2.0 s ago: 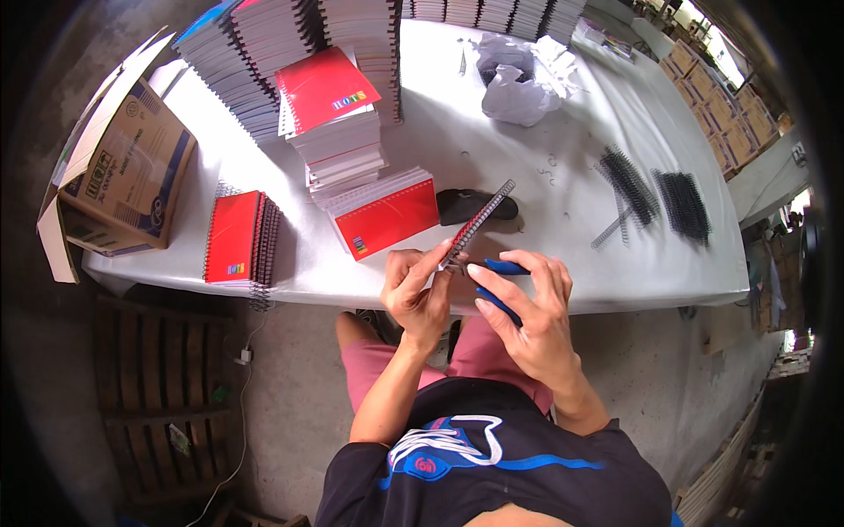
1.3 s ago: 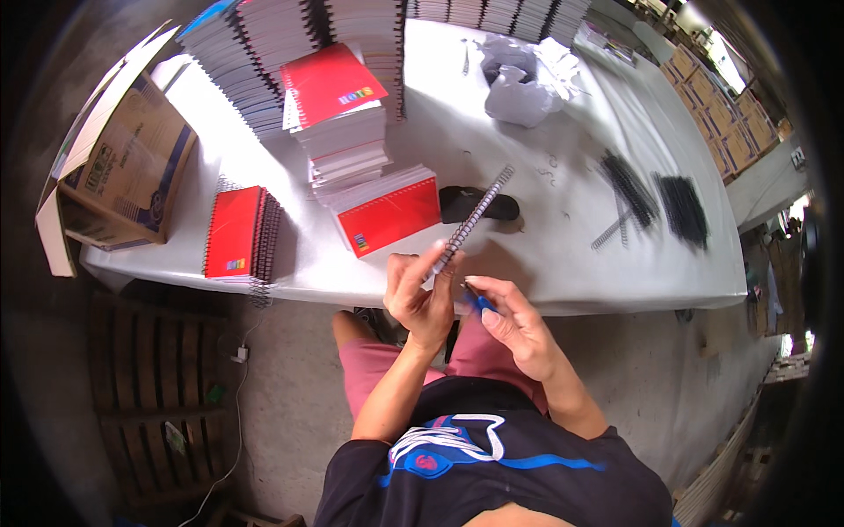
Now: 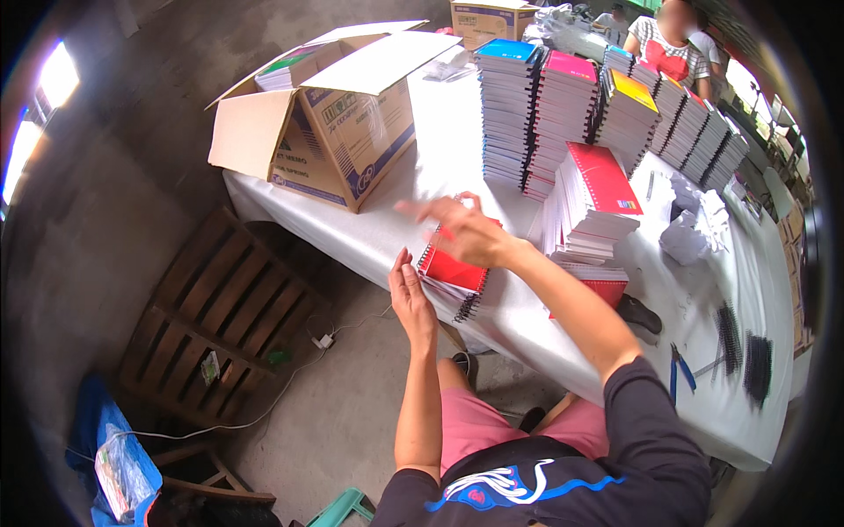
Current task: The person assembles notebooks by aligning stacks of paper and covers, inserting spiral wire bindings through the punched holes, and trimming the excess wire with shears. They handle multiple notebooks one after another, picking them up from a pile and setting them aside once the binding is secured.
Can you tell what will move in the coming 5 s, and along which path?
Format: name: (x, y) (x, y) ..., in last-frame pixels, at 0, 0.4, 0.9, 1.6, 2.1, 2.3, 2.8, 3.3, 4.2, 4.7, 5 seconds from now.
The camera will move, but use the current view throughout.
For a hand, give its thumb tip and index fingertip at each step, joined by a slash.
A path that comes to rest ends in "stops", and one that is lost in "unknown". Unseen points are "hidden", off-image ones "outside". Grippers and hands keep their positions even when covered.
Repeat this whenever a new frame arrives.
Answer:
red spiral notebook: (455, 261) (459, 242) stops
red notebook: (603, 290) (603, 290) (603, 290) (592, 298) (585, 300) (585, 299) (585, 301) (584, 303) (588, 313) (584, 322) (583, 322)
black spiral coil: hidden hidden hidden (754, 303) (656, 313) (629, 302) (623, 311) (624, 313) (617, 322) (673, 336) (651, 340)
left hand: (403, 265)/(404, 249) (398, 248)/(410, 238) (595, 305)/(606, 268) (578, 314)/(595, 295) (573, 319)/(594, 297) (575, 317)/(593, 294) (577, 321)/(594, 300) (574, 325)/(594, 303) (592, 328)/(603, 308) (619, 339)/(600, 321) (619, 343)/(600, 328)
right hand: (431, 234)/(410, 203) (470, 210)/(479, 192) (722, 333)/(744, 314) (756, 313)/(759, 292) (658, 327)/(652, 292) (628, 310)/(620, 276) (619, 318)/(615, 277) (622, 327)/(621, 283) (617, 343)/(601, 304) (679, 333)/(663, 306) (647, 339)/(642, 324)

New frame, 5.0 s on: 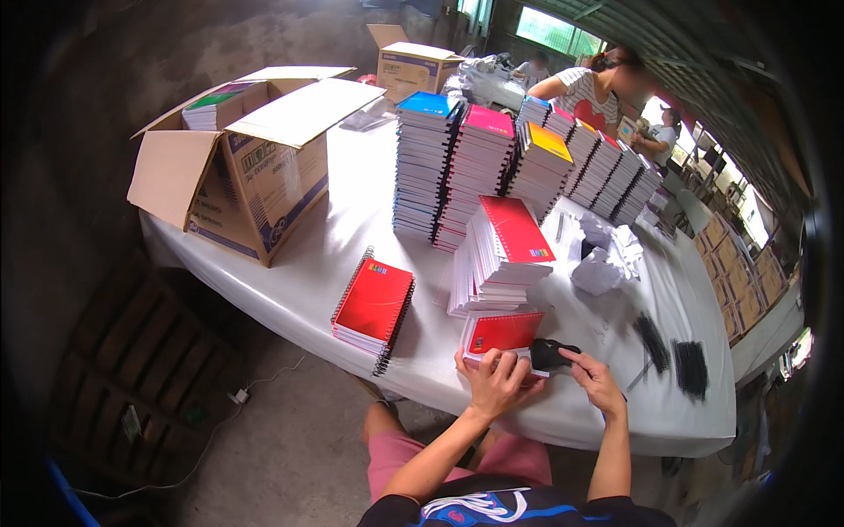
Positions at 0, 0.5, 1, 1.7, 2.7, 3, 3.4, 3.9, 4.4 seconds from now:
red notebook: (504, 364) (505, 369) (504, 373) (495, 378) (499, 380) (504, 379) (509, 378) stops
black rubber pad: (554, 354) (554, 354) (554, 354) (554, 354) (554, 354) (554, 354) (554, 354) (559, 384) (582, 402)
black spiral coil: (574, 369) (569, 371) (564, 374) (563, 381) (569, 382) (566, 391) (568, 404) (574, 405) (565, 402)
left hand: (542, 377)/(521, 366) (541, 375)/(525, 366) (540, 383)/(524, 369) (530, 387)/(514, 376) (536, 386)/(515, 374) (534, 390)/(515, 371) (536, 393)/(519, 375) (535, 397)/(511, 383) (539, 396)/(514, 376)
right hand: (570, 368)/(563, 356) (557, 375)/(557, 364) (555, 381)/(553, 369) (553, 388)/(549, 376) (559, 388)/(552, 379) (561, 388)/(552, 376) (566, 368)/(555, 352) (563, 376)/(546, 370) (566, 393)/(555, 381)

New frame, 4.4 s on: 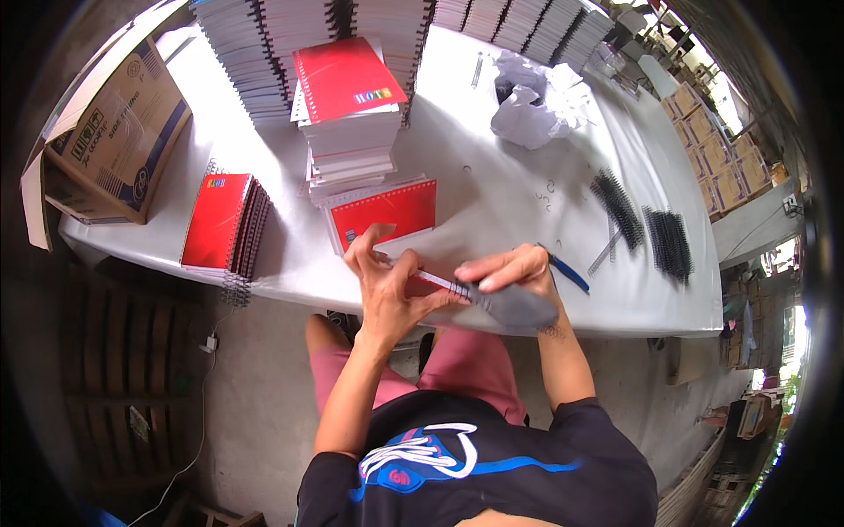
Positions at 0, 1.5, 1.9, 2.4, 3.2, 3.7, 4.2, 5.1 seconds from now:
red notebook: (417, 279) (442, 268) (463, 265) (451, 264) (441, 263) (434, 248) (338, 286) (212, 220)
blue-handled cutters: (563, 269) (563, 269) (537, 301) (491, 301) (490, 306) (493, 302) (556, 275) (556, 275)
black rubber pad: (512, 306) (472, 225) stops
black spiral coil: (492, 303) (461, 261) (485, 257) (470, 254) (449, 256) (438, 239) (327, 260) (188, 216)
left hand: (456, 294)/(415, 272) (412, 255)/(398, 251) (461, 269)/(448, 255) (447, 274)/(430, 259) (447, 280)/(423, 279) (422, 269)/(392, 276) (264, 322)/(256, 310) (321, 275)/(310, 261)
right hand: (493, 289)/(468, 277) (536, 272)/(564, 243) (516, 313)/(527, 275) (470, 325)/(473, 285) (473, 329)/(468, 289) (490, 310)/(481, 279) (394, 286)/(398, 218) (420, 224)/(414, 196)

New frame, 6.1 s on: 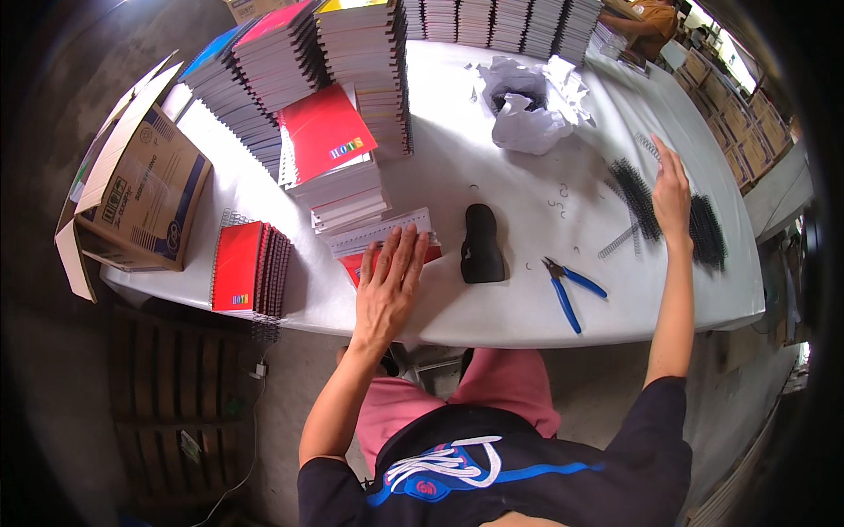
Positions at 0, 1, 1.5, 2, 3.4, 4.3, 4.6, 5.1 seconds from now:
red notebook: (390, 260) (391, 288) (407, 303) (416, 298) (425, 305) (427, 304) (432, 302) (437, 304)
black rubber pad: (481, 244) (481, 244) (481, 244) (481, 244) (483, 245) (473, 295) (511, 270) (499, 281)
black spiral coil: (651, 152) (474, 223) (514, 277) (504, 287) (506, 325) (504, 311) (499, 308) (488, 298)
left hand: (410, 271)/(421, 234) (433, 277)/(421, 241) (461, 310)/(434, 287) (466, 294)/(429, 282) (469, 315)/(428, 297) (474, 313)/(438, 291) (474, 309)/(432, 287) (471, 304)/(416, 269)
right hand: (661, 166)/(654, 135) (458, 226)/(453, 188) (504, 281)/(489, 253) (485, 294)/(478, 275) (504, 230)/(470, 223) (489, 293)/(479, 279) (490, 283)/(478, 270) (479, 274)/(466, 264)

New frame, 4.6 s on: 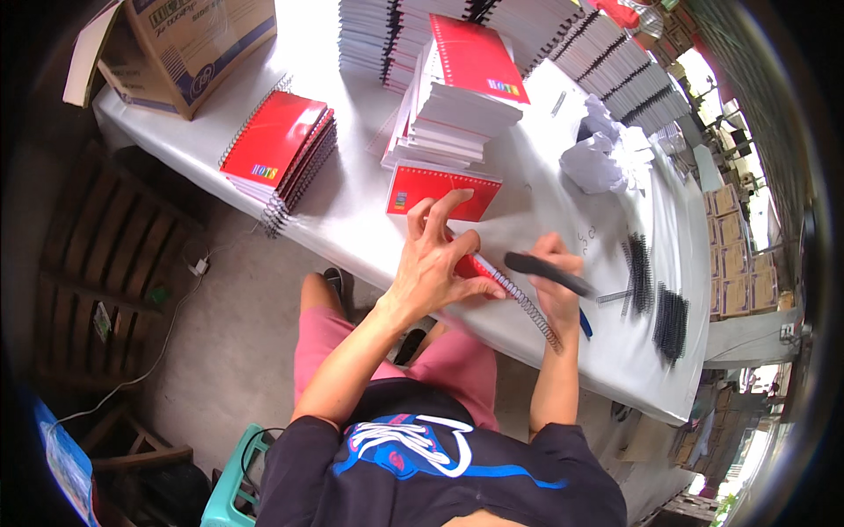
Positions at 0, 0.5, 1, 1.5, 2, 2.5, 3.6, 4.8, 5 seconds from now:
red notebook: (475, 269) (480, 271) (476, 275) (468, 274) (497, 246) (486, 229) (299, 154) (285, 132) (285, 132)
blue-handled cutters: (583, 320) (583, 320) (583, 320) (583, 320) (542, 307) (518, 306) (566, 301) stops
black rubber pad: (547, 273) (531, 277) (483, 243) (566, 220) stops
black spiral coil: (522, 302) (513, 289) (490, 274) (494, 270) (518, 243) (510, 229) (245, 116) (252, 124) (252, 124)
left hand: (497, 293)/(468, 254) (493, 287)/(462, 231) (487, 289)/(446, 205) (460, 250)/(449, 241) (482, 261)/(478, 237) (459, 262)/(475, 239) (204, 210)/(188, 180) (195, 170)/(199, 149) (453, 236)/(473, 193)
right hand: (518, 276)/(518, 259) (511, 263)/(509, 248) (487, 255)/(476, 226) (563, 277)/(592, 254) (515, 327)/(534, 289) (486, 329)/(500, 288) (361, 134)/(398, 62) (327, 158)/(322, 142) (549, 250)/(544, 231)

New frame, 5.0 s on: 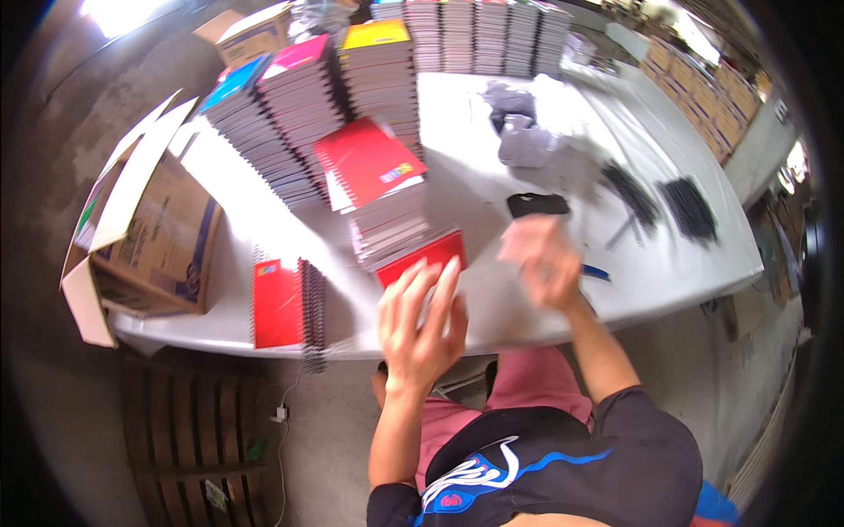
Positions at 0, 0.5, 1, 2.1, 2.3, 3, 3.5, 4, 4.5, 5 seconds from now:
red notebook: (421, 261) (415, 281) (429, 289) (446, 310) (447, 306) (440, 304) (438, 318) (442, 316) (446, 316) (474, 306)
black rubber pad: (538, 206) (538, 206) (538, 206) (538, 206) (538, 206) (538, 206) (519, 215) (490, 311) (497, 294) (520, 296)
black spiral coil: hidden (620, 161) (614, 174) (525, 293) (525, 298) (527, 311) (528, 318) (516, 329) (521, 323) (538, 310)
left hand: (441, 300)/(432, 263) (442, 268)/(442, 240) (479, 278)/(453, 274) (491, 304)/(456, 286) (487, 302)/(447, 281) (475, 307)/(440, 294) (482, 325)/(439, 313) (492, 325)/(443, 311) (473, 314)/(442, 306) (492, 307)/(437, 281)
right hand: (529, 253)/(513, 244) (630, 175)/(628, 157) (619, 180)/(606, 141) (511, 306)/(498, 293) (502, 308)/(487, 290) (502, 296)/(485, 278) (534, 222)/(515, 211) (508, 310)/(479, 303) (503, 299)/(483, 293) (510, 287)/(492, 280)

